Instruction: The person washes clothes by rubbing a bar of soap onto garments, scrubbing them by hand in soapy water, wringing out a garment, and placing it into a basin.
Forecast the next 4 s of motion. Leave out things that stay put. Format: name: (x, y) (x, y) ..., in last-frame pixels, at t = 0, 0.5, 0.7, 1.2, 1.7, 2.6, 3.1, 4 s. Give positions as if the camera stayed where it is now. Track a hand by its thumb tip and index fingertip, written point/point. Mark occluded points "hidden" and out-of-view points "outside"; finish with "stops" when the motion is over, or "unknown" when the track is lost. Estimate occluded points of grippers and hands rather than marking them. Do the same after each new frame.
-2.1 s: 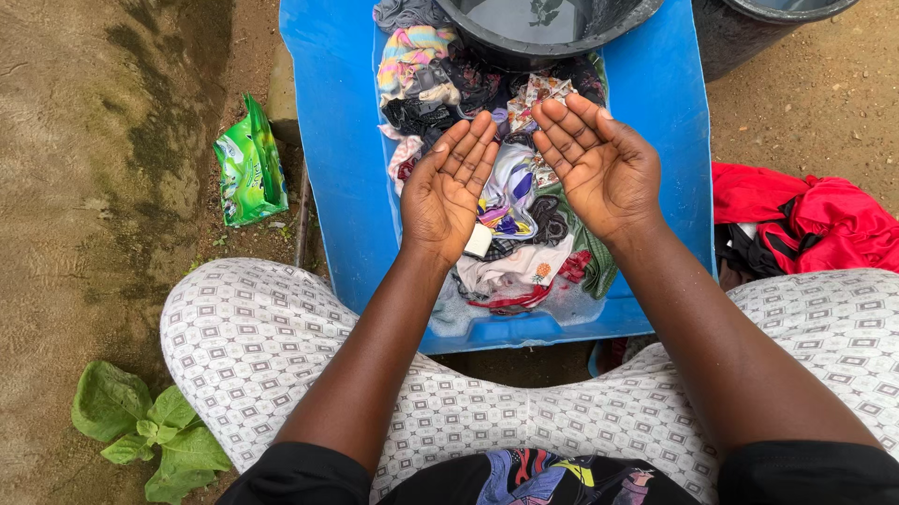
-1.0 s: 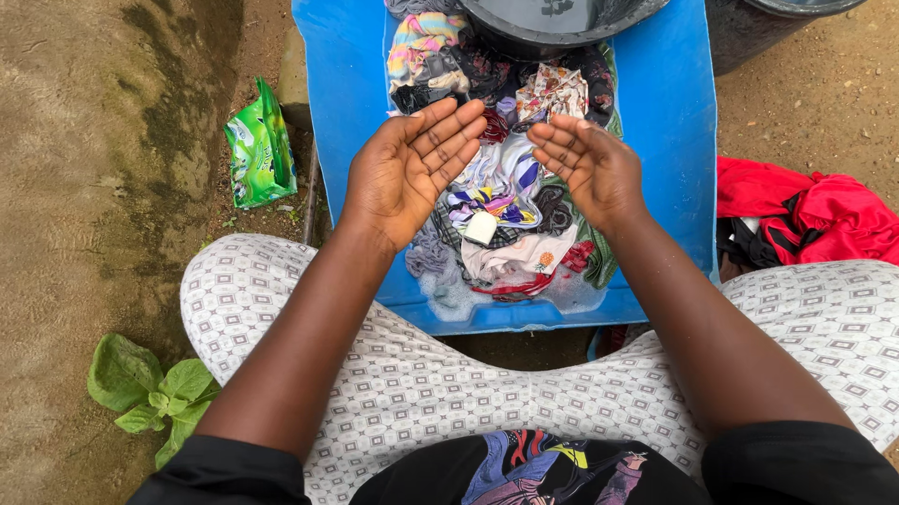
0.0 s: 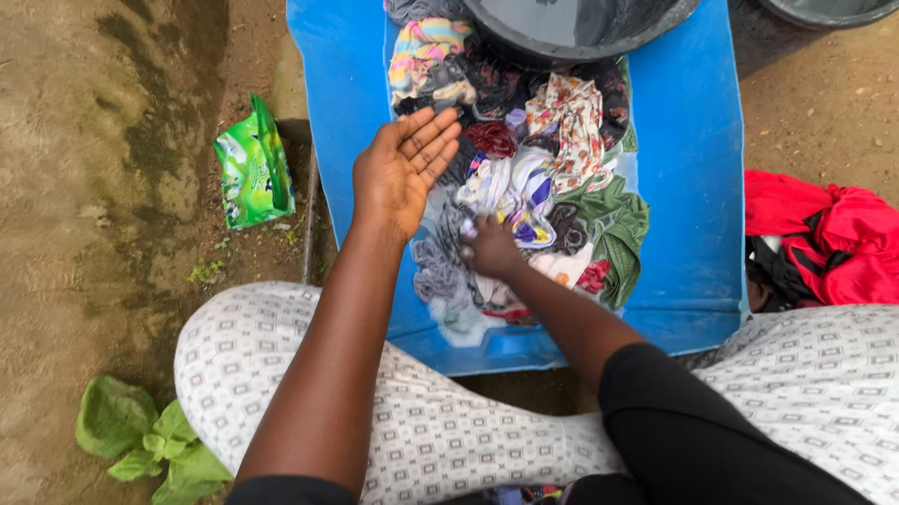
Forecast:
white bar of soap: (469, 229) (495, 217) (508, 211) (547, 193) (561, 217) (492, 299) (560, 229) (530, 271)
small dark grey-brown garment: (566, 227) (566, 227) (566, 227) (545, 227) (523, 226) (513, 249) (527, 265) hidden
left hand: (402, 119)/(430, 112) (428, 137)/(454, 132) (438, 140)/(460, 136) (452, 155)/(475, 141) (491, 215)/(498, 213) (500, 239)/(523, 257) (526, 228)/(542, 239) (502, 234)/(523, 243)
right hand: (470, 260)/(466, 243) (499, 261)/(496, 242) (513, 265)/(506, 252) (529, 218)/(534, 204) (547, 233)/(545, 214) (474, 292)/(492, 282) (532, 216)/(546, 219) (508, 264)/(521, 263)

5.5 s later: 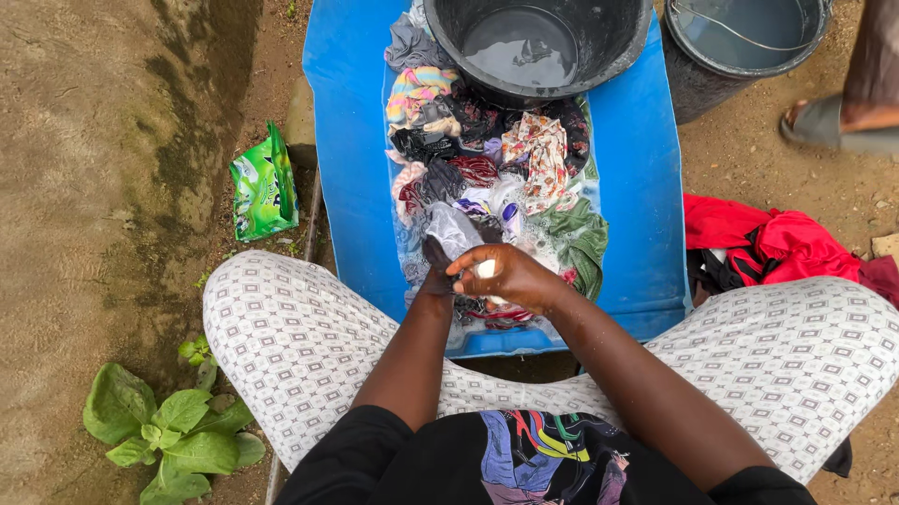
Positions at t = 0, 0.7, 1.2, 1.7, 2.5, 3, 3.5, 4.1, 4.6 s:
white bar of soap: (486, 268) (506, 238) (516, 230) (503, 225) (474, 253) (502, 225) (520, 221) hidden hidden
small dark grey-brown garment: (438, 261) (475, 239) (476, 214) (481, 201) (483, 219) (480, 207) (482, 253) (486, 238) (490, 297)
left hand: (455, 206)/(473, 209) (495, 220)/(514, 218) (480, 209)/(504, 209) (480, 226)/(476, 227) (473, 216)/(500, 210) (488, 203)/(499, 203) (503, 205)/(504, 208) (492, 220)/(506, 231) (488, 228)/(502, 238)
right hand: (467, 286)/(459, 272) (495, 232)/(505, 228) (506, 228)/(514, 223) (496, 207)/(505, 209) (469, 235)/(476, 229) (501, 217)/(500, 207) (504, 198)/(496, 185) (479, 226)/(487, 238) (503, 221)/(501, 218)

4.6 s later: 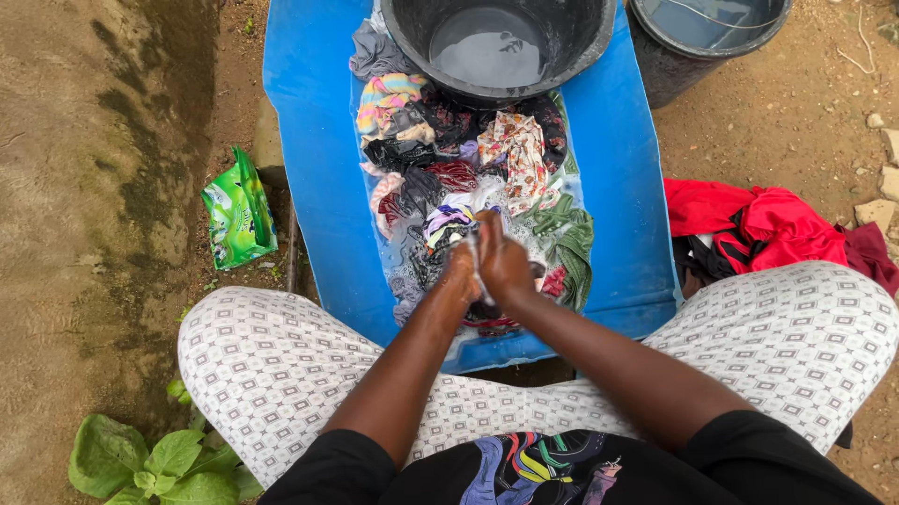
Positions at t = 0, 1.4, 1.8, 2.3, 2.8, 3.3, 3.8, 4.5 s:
small dark grey-brown garment: (482, 302) (524, 227) (524, 275) (484, 273) (478, 232) (490, 251) (503, 272) (502, 243)
left hand: (477, 232)/(491, 241) (496, 206)/(498, 224) (491, 220)/(501, 242) (488, 201)/(483, 223) (475, 219)/(490, 228) (491, 221)/(502, 236) (505, 192)/(493, 202) (507, 195)/(504, 198)
right hand: (490, 227)/(488, 222) (465, 232)/(481, 254) (461, 264)/(464, 269) (500, 239)/(515, 242) (460, 238)/(483, 259) (482, 246)/(487, 259) (520, 206)/(505, 209) (510, 214)/(505, 215)

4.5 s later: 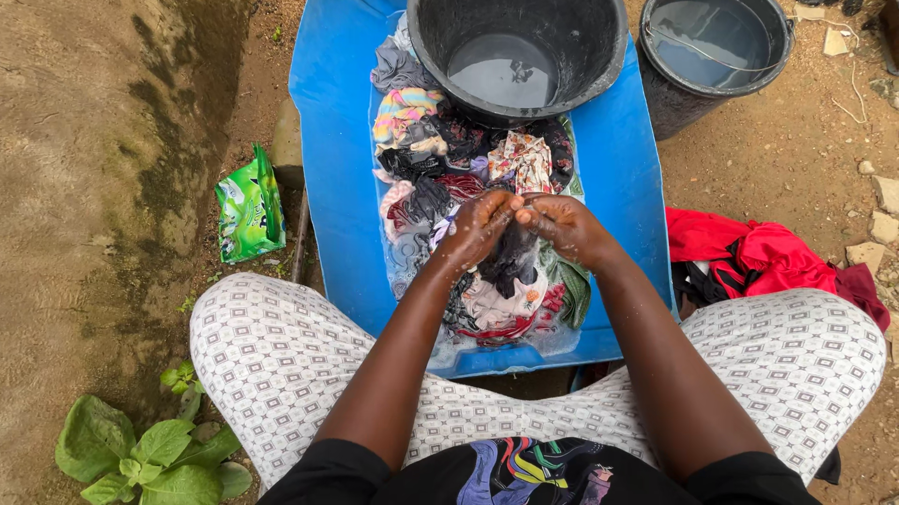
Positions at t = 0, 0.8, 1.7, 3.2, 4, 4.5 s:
small dark grey-brown garment: (511, 252) (524, 286) (501, 301) (518, 279) (512, 268) (524, 247)
left hand: (519, 206)/(515, 209) (491, 234)/(508, 246) (496, 236)/(516, 260) (513, 241)/(515, 244) (517, 243)/(517, 248) (502, 207)/(490, 223)
right hand: (523, 223)/(517, 224) (476, 274)/(472, 267) (510, 240)/(510, 227) (494, 236)/(496, 246) (522, 192)/(530, 191) (566, 195)/(557, 202)

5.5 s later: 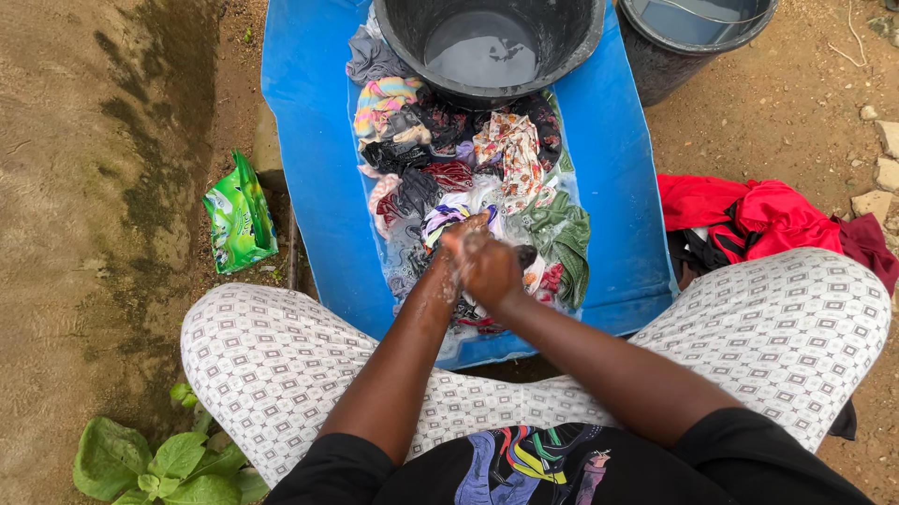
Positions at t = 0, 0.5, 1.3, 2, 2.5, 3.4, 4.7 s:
small dark grey-brown garment: (520, 258) (539, 217) (465, 237) (506, 247) (538, 206) (508, 285) (481, 296)
left hand: (487, 217)/(488, 223) (524, 207)/(531, 181) (469, 210)/(477, 221) (501, 205)/(506, 214) (512, 223)/(507, 233) (484, 223)/(499, 235) (478, 215)/(496, 232)
right hand: (458, 234)/(469, 256) (552, 146)/(552, 189) (436, 261)/(446, 259) (508, 173)/(497, 182) (570, 139)/(564, 140) (475, 229)/(477, 241) (478, 217)/(480, 238)

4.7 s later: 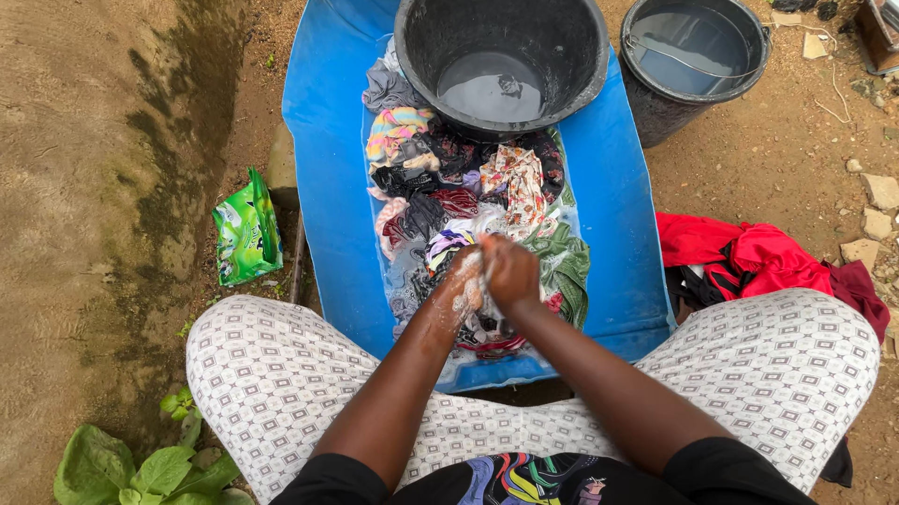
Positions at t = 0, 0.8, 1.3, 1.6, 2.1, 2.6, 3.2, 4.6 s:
small dark grey-brown garment: (485, 317) (520, 279) (495, 301) (490, 288) (533, 248) (490, 311) (533, 288) (481, 271)
left hand: (484, 237)/(501, 254) (478, 230)/(494, 231) (489, 236)/(503, 246) (488, 231)/(504, 238) (506, 237)/(505, 243) (500, 246)/(506, 252) (535, 284)/(532, 276) (490, 250)/(502, 257)
right hand: (486, 239)/(486, 259) (444, 277)/(461, 270) (484, 246)/(490, 256) (489, 257)/(485, 255) (579, 191)/(564, 202) (474, 247)/(479, 248) (534, 198)/(549, 203) (479, 244)/(480, 248)

